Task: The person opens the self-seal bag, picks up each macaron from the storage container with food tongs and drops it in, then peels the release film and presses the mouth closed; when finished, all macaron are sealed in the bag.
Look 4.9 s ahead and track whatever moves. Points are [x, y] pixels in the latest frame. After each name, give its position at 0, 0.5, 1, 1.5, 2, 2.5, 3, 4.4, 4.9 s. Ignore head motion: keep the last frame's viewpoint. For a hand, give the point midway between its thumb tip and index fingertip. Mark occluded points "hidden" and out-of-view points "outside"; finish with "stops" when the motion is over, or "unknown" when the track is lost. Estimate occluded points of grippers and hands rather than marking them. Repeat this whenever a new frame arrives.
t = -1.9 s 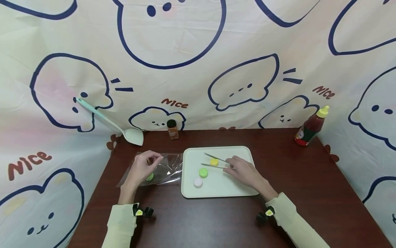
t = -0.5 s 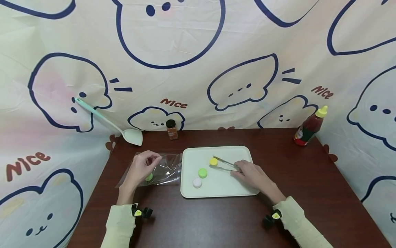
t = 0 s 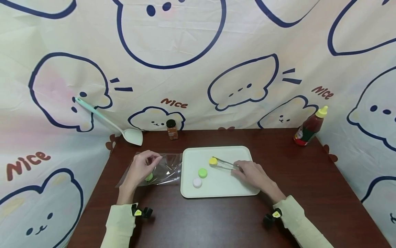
metal food tongs: [226, 165] [220, 157] [201, 161] [185, 164] [177, 163] [170, 162] [167, 162] [195, 165] [210, 178]
yellow macaron: [213, 161] [207, 152] [187, 158] [170, 164] [162, 162] [156, 162] [151, 162] [157, 166] [157, 166]
right hand: [229, 169] [222, 163] [205, 167] [188, 169] [177, 165] [171, 167] [169, 166] [200, 171] [212, 182]

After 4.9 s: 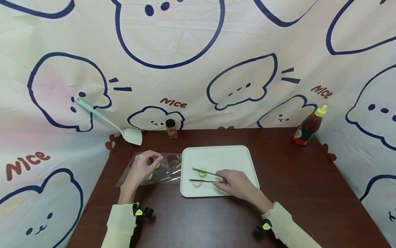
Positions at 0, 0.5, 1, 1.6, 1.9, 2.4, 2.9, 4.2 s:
metal food tongs: [209, 177] [212, 182] [213, 184] [214, 185] [213, 184] [213, 181] [211, 169] [180, 166]
pale lilac macaron: [197, 183] [197, 183] [197, 182] [197, 181] [197, 181] [197, 178] [195, 166] [165, 167]
right hand: [211, 181] [213, 186] [215, 187] [216, 187] [215, 186] [215, 183] [214, 172] [182, 169]

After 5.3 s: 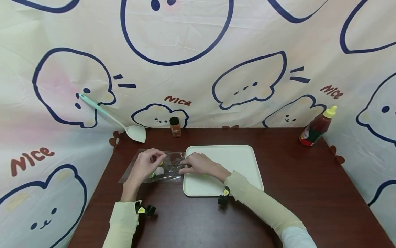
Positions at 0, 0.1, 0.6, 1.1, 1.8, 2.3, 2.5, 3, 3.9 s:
metal food tongs: [175, 165] [175, 165] [183, 167] [197, 167] [217, 171] [219, 173] [219, 173] [219, 174] [211, 165]
green macaron: [206, 172] [206, 172] [206, 172] [206, 172] [206, 172] [206, 172] [206, 172] [205, 171] [196, 163]
right hand: [179, 172] [177, 171] [185, 172] [200, 172] [218, 175] [221, 178] [221, 178] [223, 179] [214, 171]

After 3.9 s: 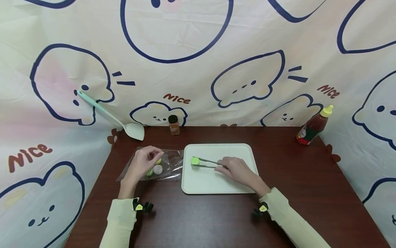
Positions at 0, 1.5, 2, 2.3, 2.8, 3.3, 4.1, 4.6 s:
metal food tongs: [210, 163] [176, 160] [174, 161] [178, 162] [191, 164] [230, 162] [282, 166] [282, 167]
green macaron: [195, 161] [163, 160] stops
right hand: [213, 169] [179, 163] [176, 164] [180, 165] [194, 169] [231, 168] [279, 172] [279, 172]

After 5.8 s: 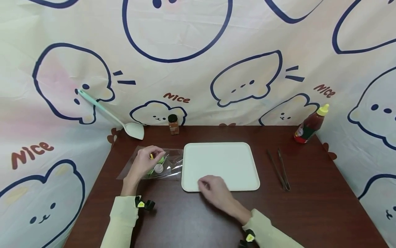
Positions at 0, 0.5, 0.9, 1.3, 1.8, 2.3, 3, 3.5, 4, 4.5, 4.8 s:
clear self-seal plastic bag: [158, 165] [157, 165] [158, 165] [157, 165] [157, 168] [159, 177] [165, 207] [204, 210] [221, 203] [221, 199] [221, 199]
yellow macaron: [152, 156] [152, 156] [152, 156] [152, 156] [150, 157] [153, 170] [157, 198] [194, 209] [213, 207] stops
pale lilac macaron: [158, 168] [158, 168] [158, 168] [158, 168] [159, 168] [161, 181] [173, 201] [208, 198] [223, 193] [221, 189] [221, 187]
green macaron: [161, 160] [161, 160] [161, 160] [161, 160] [161, 159] [162, 171] [166, 193] [198, 198] [213, 195] [211, 193] [211, 193]
green macaron: [150, 171] [150, 171] [150, 171] [150, 171] [149, 171] [150, 182] [164, 211] [208, 210] [227, 203] [225, 200] [225, 199]
yellow macaron: hidden hidden hidden hidden hidden hidden [146, 203] [187, 220] [211, 219] stops
pale lilac macaron: hidden hidden hidden hidden hidden hidden [153, 218] [205, 224] [228, 216] [226, 212] [226, 211]
left hand: [160, 155] [159, 154] [160, 155] [159, 155] [158, 153] [173, 161] [169, 176] [186, 182] [196, 180] [195, 175] [197, 175]
right hand: [195, 184] [161, 183] [160, 176] [159, 178] [159, 185] [158, 201] [188, 215] [225, 193] [237, 179] [232, 175] [231, 173]

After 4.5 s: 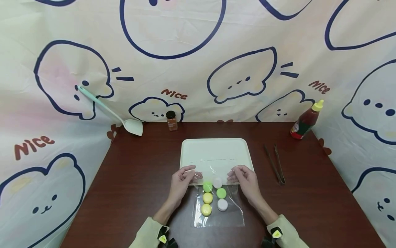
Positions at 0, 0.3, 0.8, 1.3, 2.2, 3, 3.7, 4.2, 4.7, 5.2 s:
clear self-seal plastic bag: [217, 193] [217, 193] [217, 193] [216, 188] [217, 179] [217, 175] [216, 177] stops
yellow macaron: [208, 198] [207, 198] [207, 198] [207, 193] [212, 187] stops
pale lilac macaron: [217, 183] [217, 181] [217, 182] [219, 182] [228, 186] [229, 185] hidden hidden [227, 186] [227, 186]
green macaron: [207, 187] [207, 187] [207, 187] [208, 184] [222, 189] stops
yellow macaron: [206, 209] [206, 210] [206, 210] [205, 204] [203, 193] stops
left hand: [192, 170] [194, 170] [195, 169] [193, 169] [192, 160] [194, 156] stops
right hand: [228, 169] [227, 168] [224, 167] [232, 168] [234, 163] [234, 159] [195, 154] stops

